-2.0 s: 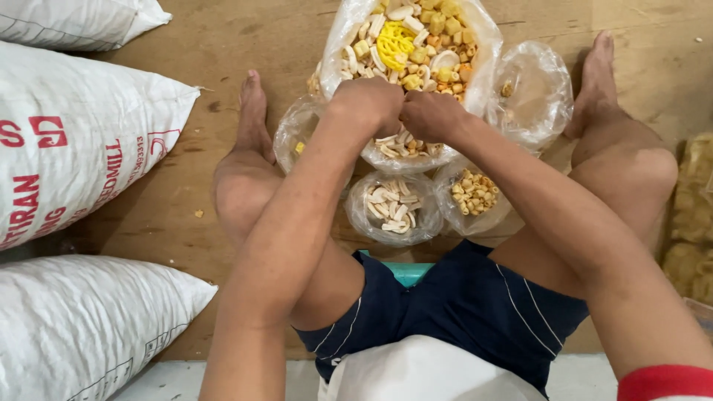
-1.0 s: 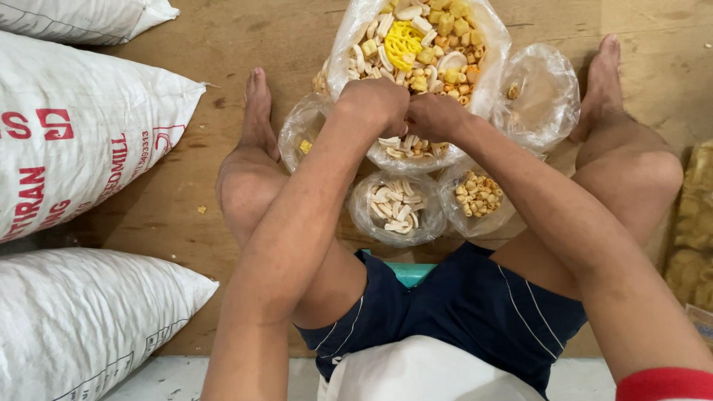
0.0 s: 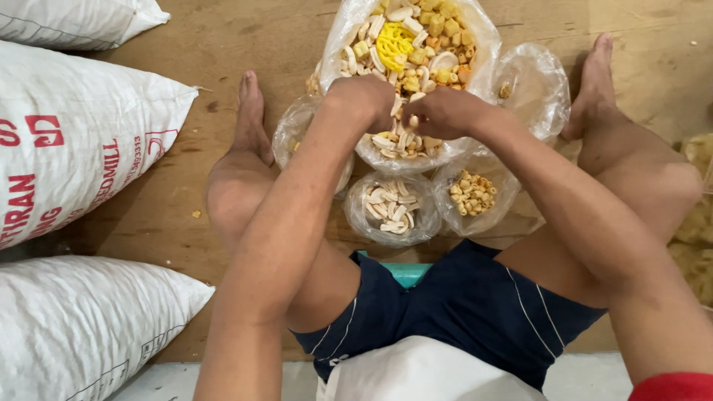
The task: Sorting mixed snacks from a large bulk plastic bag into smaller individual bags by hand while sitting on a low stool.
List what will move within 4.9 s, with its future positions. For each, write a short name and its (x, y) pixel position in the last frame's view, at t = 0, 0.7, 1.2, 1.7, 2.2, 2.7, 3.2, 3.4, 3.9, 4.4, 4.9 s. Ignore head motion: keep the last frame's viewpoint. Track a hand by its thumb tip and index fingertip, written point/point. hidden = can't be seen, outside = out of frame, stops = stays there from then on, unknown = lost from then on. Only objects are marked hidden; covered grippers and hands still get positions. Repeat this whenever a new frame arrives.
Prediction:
small orange ring snack: hidden hidden hidden hidden hidden hidden hidden hidden (446, 82) (482, 165) hidden
left hand: (380, 132)/(370, 127) (380, 127)/(370, 114) (373, 131)/(364, 118) (375, 131)/(367, 117) (372, 132)/(364, 117) (405, 105)/(402, 106) (392, 114)/(387, 103) (390, 117)/(383, 103) (404, 146)/(398, 131) (446, 142)/(440, 128) (391, 90)/(386, 98)
right hand: (414, 131)/(404, 128) (444, 122)/(434, 107) (427, 111)/(421, 102) (402, 113)/(411, 107) (407, 124)/(412, 110) (415, 96)/(414, 101) (454, 90)/(454, 85) (450, 103)/(454, 98) (448, 98)/(451, 100) (481, 168)/(478, 169) (412, 144)/(408, 145)

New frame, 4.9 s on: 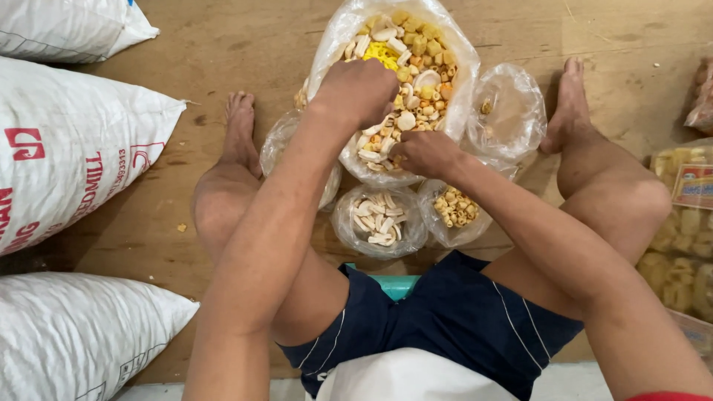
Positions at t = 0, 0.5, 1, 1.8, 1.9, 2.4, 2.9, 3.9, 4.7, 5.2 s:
left hand: (375, 107)/(371, 114) (369, 117)/(368, 114) (379, 126)/(373, 115) (379, 140)/(367, 127) (380, 141)/(367, 126) (373, 142)/(358, 125) (376, 139)/(365, 123) (380, 144)/(372, 129) (374, 148)/(364, 133) (374, 145)/(364, 130)
right hand: (397, 158)/(393, 159) (405, 159)/(395, 157) (398, 164)/(402, 167) (401, 163)/(403, 165) (401, 166)/(403, 166) (458, 195)/(455, 191) (449, 137)/(445, 131) (435, 122)/(434, 121) (434, 129)/(434, 128) (436, 143)/(442, 130)

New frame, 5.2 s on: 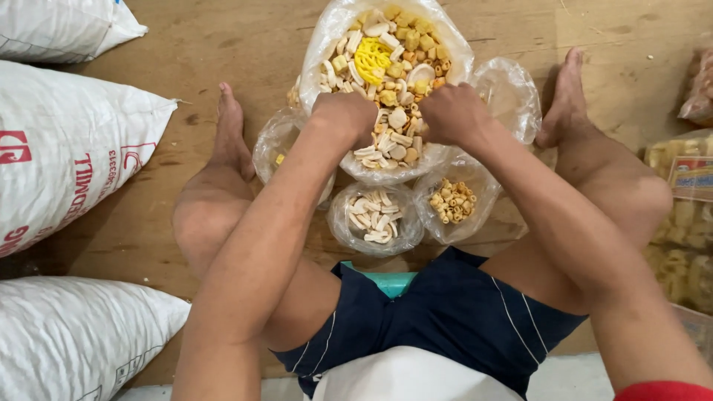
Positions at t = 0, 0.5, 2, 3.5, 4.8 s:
left hand: (368, 143)/(359, 128) (368, 141)/(361, 125) (353, 203)/(353, 198) (366, 158)/(371, 158) (406, 147)/(402, 149)
right hand: (432, 140)/(438, 126) (417, 156)/(413, 149) (385, 241)/(373, 230) (423, 133)/(418, 127) (399, 169)/(413, 163)

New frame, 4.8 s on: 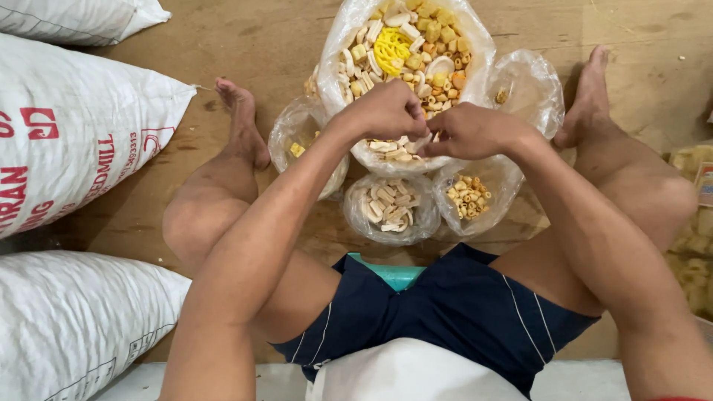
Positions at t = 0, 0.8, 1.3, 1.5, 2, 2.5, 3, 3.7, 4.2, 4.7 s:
white rectangular cracker: hidden (396, 153) (418, 197) (404, 201) (404, 201) (404, 201) hidden hidden hidden hidden
left hand: (425, 136)/(420, 138) (369, 137)/(367, 125) (369, 135)/(366, 123) (374, 133)/(370, 123) (379, 136)/(380, 122) (384, 139)/(392, 133) (381, 140)/(385, 143) (400, 189)/(410, 173) (348, 146)/(352, 142) (363, 148)/(365, 141)
right hand: (417, 158)/(431, 153) (400, 153)/(392, 161) (419, 182)/(411, 170) (419, 149)/(406, 129) (408, 149)/(407, 141) (408, 151)/(413, 146) (411, 157)/(412, 148) (433, 164)/(429, 155) (441, 190)/(436, 178) (423, 141)/(427, 135)

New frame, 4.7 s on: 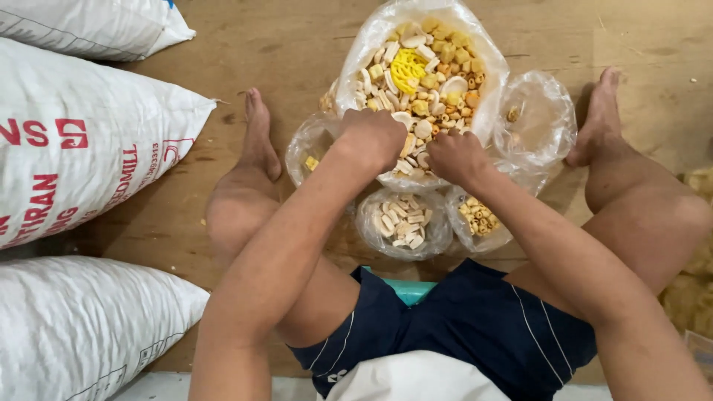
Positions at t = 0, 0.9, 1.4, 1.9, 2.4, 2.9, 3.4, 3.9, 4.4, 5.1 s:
white oblong cracker: hidden hidden hidden hidden (450, 130) (451, 125) (444, 116) (443, 109) (451, 97) (440, 156)
left hand: (377, 164)/(379, 157) (376, 157)/(379, 149) (373, 156)/(378, 151) (372, 148)/(376, 140) (437, 159)/(441, 89) (437, 140)/(447, 101) (444, 134)/(440, 89) (433, 116)/(435, 90) (438, 101)/(454, 70) (415, 113)/(440, 41)
right hand: (434, 157)/(438, 152) (454, 148)/(452, 142) (443, 146)/(449, 142) (438, 147)/(444, 146) (458, 126)/(459, 118) (457, 116)/(459, 110) (457, 111)/(457, 106) (454, 107)/(456, 100) (467, 85)/(454, 112) (441, 161)/(433, 144)

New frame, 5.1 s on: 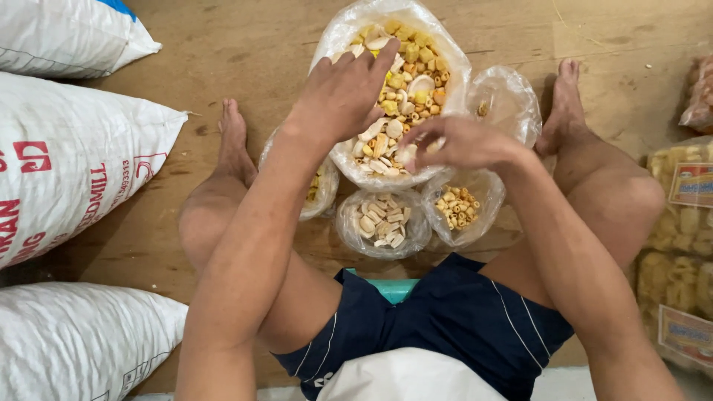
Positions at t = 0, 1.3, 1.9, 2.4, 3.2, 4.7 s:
left hand: (379, 114)/(395, 42) (354, 150)/(347, 125) stops
right hand: (406, 160)/(400, 143) (378, 169)/(368, 160) (384, 175)/(378, 174) (382, 165)/(379, 167) (399, 176)/(375, 177) (397, 146)/(388, 139)

